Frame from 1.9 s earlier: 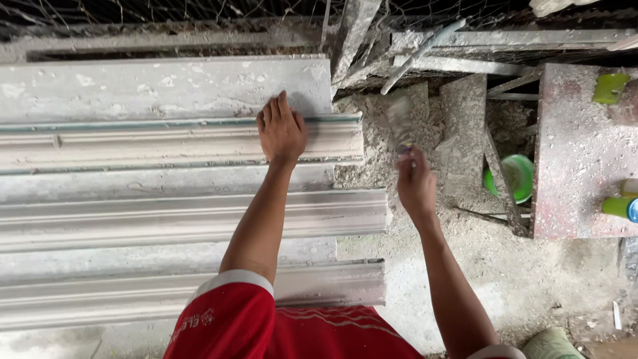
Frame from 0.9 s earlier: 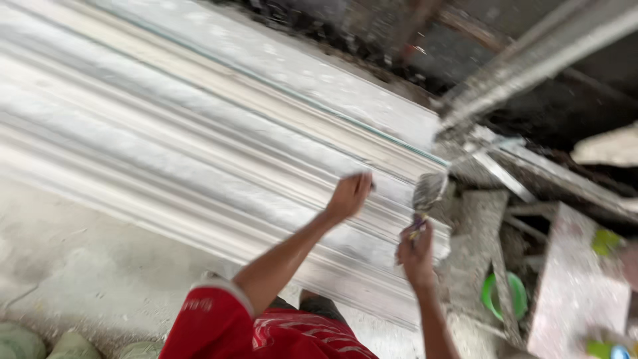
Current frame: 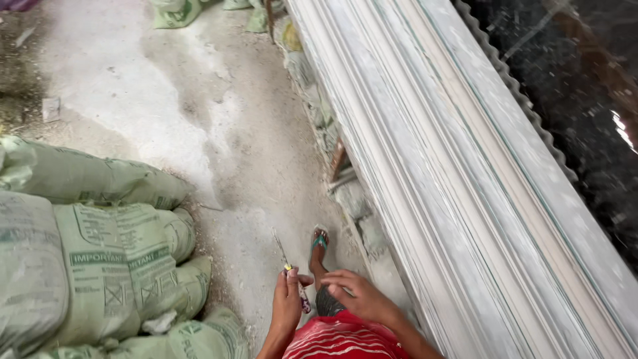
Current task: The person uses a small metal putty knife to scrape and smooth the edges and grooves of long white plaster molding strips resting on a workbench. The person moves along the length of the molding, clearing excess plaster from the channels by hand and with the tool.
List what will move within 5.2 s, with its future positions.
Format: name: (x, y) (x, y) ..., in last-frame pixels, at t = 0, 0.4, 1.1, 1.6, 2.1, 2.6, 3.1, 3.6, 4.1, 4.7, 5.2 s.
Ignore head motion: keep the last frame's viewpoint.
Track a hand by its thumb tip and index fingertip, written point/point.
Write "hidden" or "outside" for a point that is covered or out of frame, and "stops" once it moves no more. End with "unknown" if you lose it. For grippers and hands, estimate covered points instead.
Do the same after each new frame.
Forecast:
metal putty knife with purple and yellow handle: (288, 269) (276, 135) outside outside outside outside outside outside outside outside outside
left hand: (291, 270)/(302, 275) (288, 139)/(290, 144) outside outside outside outside outside outside outside outside outside
right hand: (330, 288)/(320, 283) (326, 154)/(324, 136) (324, 9)/(320, 18) outside (397, 6)/outside (396, 7)/outside (396, 7)/outside (396, 4)/outside (396, 5)/outside (396, 4)/outside (403, 20)/(401, 26)

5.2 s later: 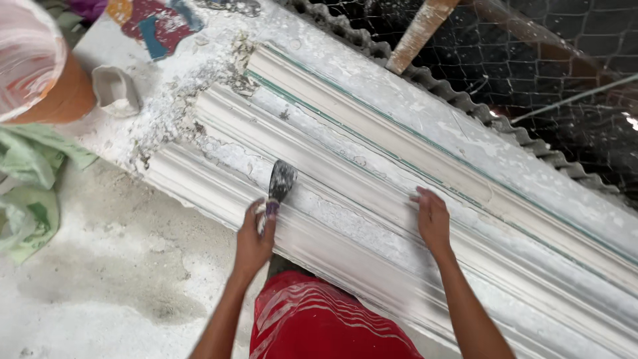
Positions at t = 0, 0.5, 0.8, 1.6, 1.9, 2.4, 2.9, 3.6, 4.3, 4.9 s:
metal putty knife with purple and yellow handle: (273, 202) (264, 94) (288, 101) (316, 114) (415, 175) (408, 173) (410, 168) (415, 174) (484, 217) (474, 208)
left hand: (274, 217)/(264, 197) (253, 99)/(266, 96) (273, 109)/(286, 110) (303, 116)/(311, 119) (403, 184)/(411, 184) (398, 177)/(405, 175) (398, 173)/(405, 172) (401, 177)/(408, 178) (470, 224)/(477, 221) (461, 212)/(470, 210)
right hand: (425, 196)/(414, 190) (347, 219)/(357, 203) (342, 234)/(351, 219) (365, 259)/(369, 248) (420, 280)/(423, 267) (475, 300)/(475, 288) (460, 292)/(459, 282) (481, 308)/(478, 295) (569, 320)/(578, 309) (559, 301)/(596, 316)

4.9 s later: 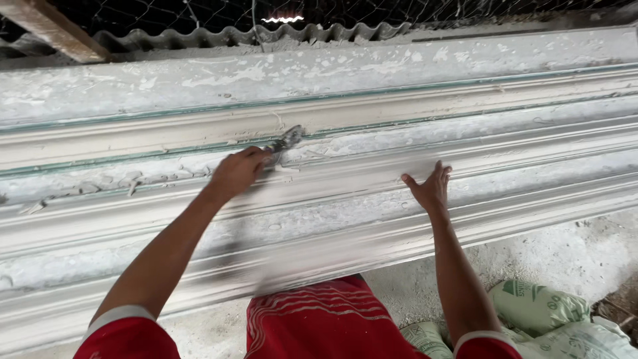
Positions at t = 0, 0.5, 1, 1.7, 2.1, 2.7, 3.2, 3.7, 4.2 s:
metal putty knife with purple and yellow handle: (272, 150) (379, 138) (467, 123) (548, 115) (548, 115) outside outside outside (623, 203)
left hand: (261, 164)/(271, 154) (372, 156)/(380, 144) (460, 139)/(465, 128) (545, 127)/(541, 118) (545, 126)/(543, 120) outside outside outside (637, 208)/(615, 206)
right hand: (402, 174)/(441, 163) (406, 175)/(443, 163) (440, 189)/(445, 167) (591, 182)/(588, 172) (616, 160)/(616, 150) outside outside outside outside

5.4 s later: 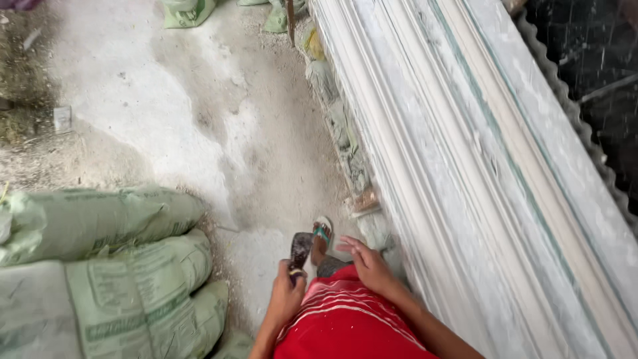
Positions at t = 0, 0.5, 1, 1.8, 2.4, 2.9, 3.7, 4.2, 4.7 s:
metal putty knife with purple and yellow handle: (296, 267) (276, 110) (314, 8) outside outside outside (444, 32) outside (500, 153)
left hand: (300, 278)/(297, 270) (276, 103)/(273, 95) outside/(325, 9) outside outside outside (452, 34)/(444, 38) outside (509, 156)/(504, 162)
right hand: (350, 250)/(340, 237) (337, 111)/(336, 104) (296, 20)/(321, 19) outside outside outside (436, 87)/(468, 115) (437, 85)/(466, 111) (430, 133)/(451, 145)

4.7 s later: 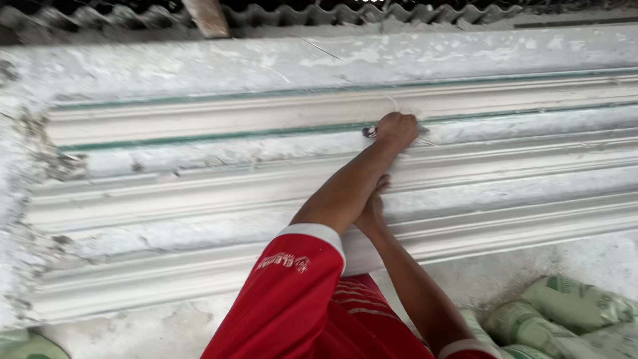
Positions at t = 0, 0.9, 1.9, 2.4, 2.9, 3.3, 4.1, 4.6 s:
metal putty knife with purple and yellow handle: (396, 131) (291, 130) (361, 131) (499, 124) (408, 90) (408, 119) (446, 114) (529, 116)
left hand: (407, 128)/(406, 131) (320, 125)/(298, 130) (371, 138)/(379, 129) (509, 123)/(503, 126) (429, 107)/(409, 104) (419, 113)/(412, 116) (475, 109)/(449, 114) (542, 116)/(538, 120)
right hand: (353, 191)/(376, 177) (451, 177)/(485, 158) (550, 172)/(588, 145) (550, 174)/(595, 147) (541, 172)/(587, 140) (579, 178)/(601, 145) (608, 155)/(637, 125) (602, 159)/(635, 127)

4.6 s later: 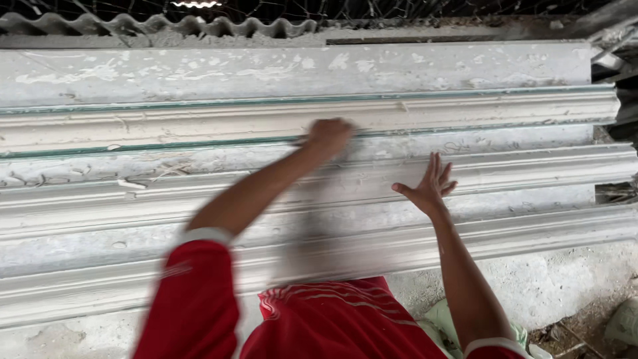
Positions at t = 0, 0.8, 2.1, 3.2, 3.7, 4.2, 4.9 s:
metal putty knife with purple and yellow handle: (329, 137) (464, 128) (428, 129) (469, 134) (536, 129) (591, 119) (620, 126)
left hand: (342, 137)/(340, 141) (474, 129)/(471, 132) (436, 135)/(443, 129) (470, 138)/(475, 133) (553, 126)/(546, 133) (618, 115)/(601, 118) (631, 120)/(631, 123)
right hand: (391, 187)/(432, 153) (426, 199)/(427, 166) (591, 151)/(618, 143) outside outside outside (633, 148)/outside

